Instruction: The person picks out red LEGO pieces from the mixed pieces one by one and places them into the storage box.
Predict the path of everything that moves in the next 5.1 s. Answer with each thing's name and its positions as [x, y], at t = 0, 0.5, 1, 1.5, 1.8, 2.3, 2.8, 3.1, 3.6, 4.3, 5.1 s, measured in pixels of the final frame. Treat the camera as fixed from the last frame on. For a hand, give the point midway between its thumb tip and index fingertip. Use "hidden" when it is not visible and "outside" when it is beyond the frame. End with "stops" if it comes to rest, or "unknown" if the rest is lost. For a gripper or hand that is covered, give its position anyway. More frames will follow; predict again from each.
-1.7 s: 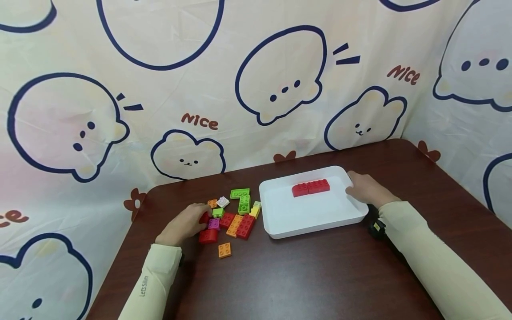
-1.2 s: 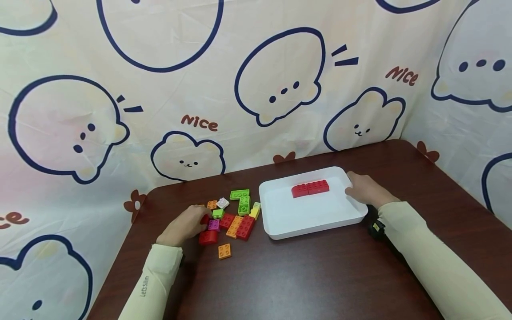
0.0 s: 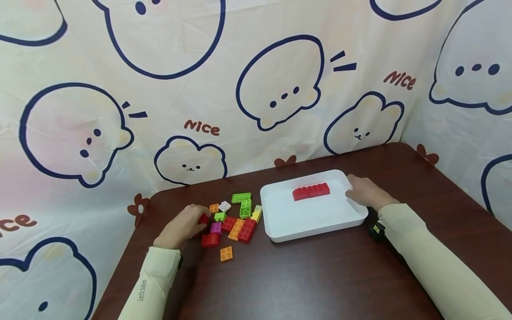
small red LEGO brick: [204, 220] [200, 213] [204, 206] [219, 202] [227, 198] [248, 198] [262, 199] [268, 199] [276, 197] [282, 198] [285, 199]
left hand: [204, 222] [201, 217] [205, 211] [219, 206] [227, 203] [247, 203] [260, 203] [266, 203] [274, 203] [281, 204] [284, 204]

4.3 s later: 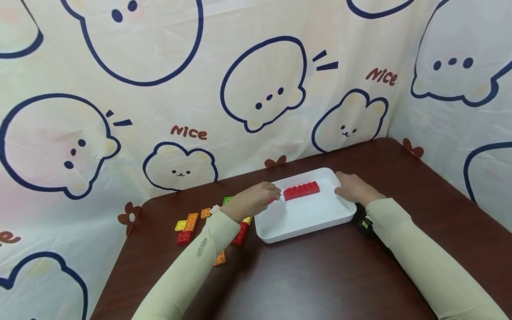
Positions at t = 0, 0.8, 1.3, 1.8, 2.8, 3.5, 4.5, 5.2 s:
left hand: [271, 205] [274, 205] [274, 206] [274, 207] [272, 206] [271, 205] [263, 202] [229, 207]

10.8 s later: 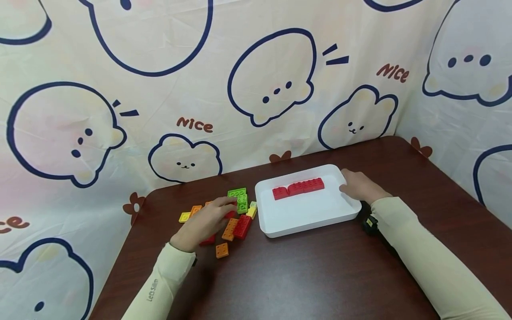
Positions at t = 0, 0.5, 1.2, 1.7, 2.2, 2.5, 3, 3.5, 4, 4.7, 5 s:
small red LEGO brick: [230, 214] [238, 211] [255, 206] [265, 202] [269, 200] [271, 197] stops
left hand: [228, 218] [235, 214] [253, 209] [265, 204] [270, 202] [271, 199] [268, 197] stops

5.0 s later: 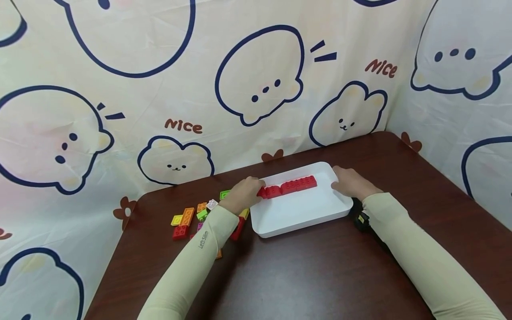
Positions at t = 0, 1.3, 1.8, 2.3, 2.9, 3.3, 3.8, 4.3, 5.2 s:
left hand: [260, 195] [261, 195] [262, 194] [256, 192] [243, 196] [238, 200] [235, 212] [236, 220] [235, 223]

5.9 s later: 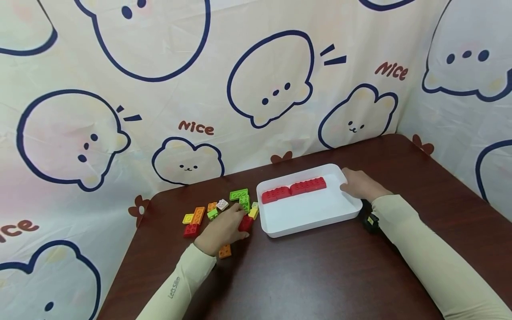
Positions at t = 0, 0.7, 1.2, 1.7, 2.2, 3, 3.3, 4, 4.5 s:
long red LEGO brick: [246, 223] [245, 224] [245, 224] [244, 218] [248, 210] [260, 200] [266, 198] [274, 196] [281, 193]
left hand: [243, 227] [243, 227] [242, 227] [243, 221] [246, 213] [260, 204] [266, 202] [274, 200] [279, 198]

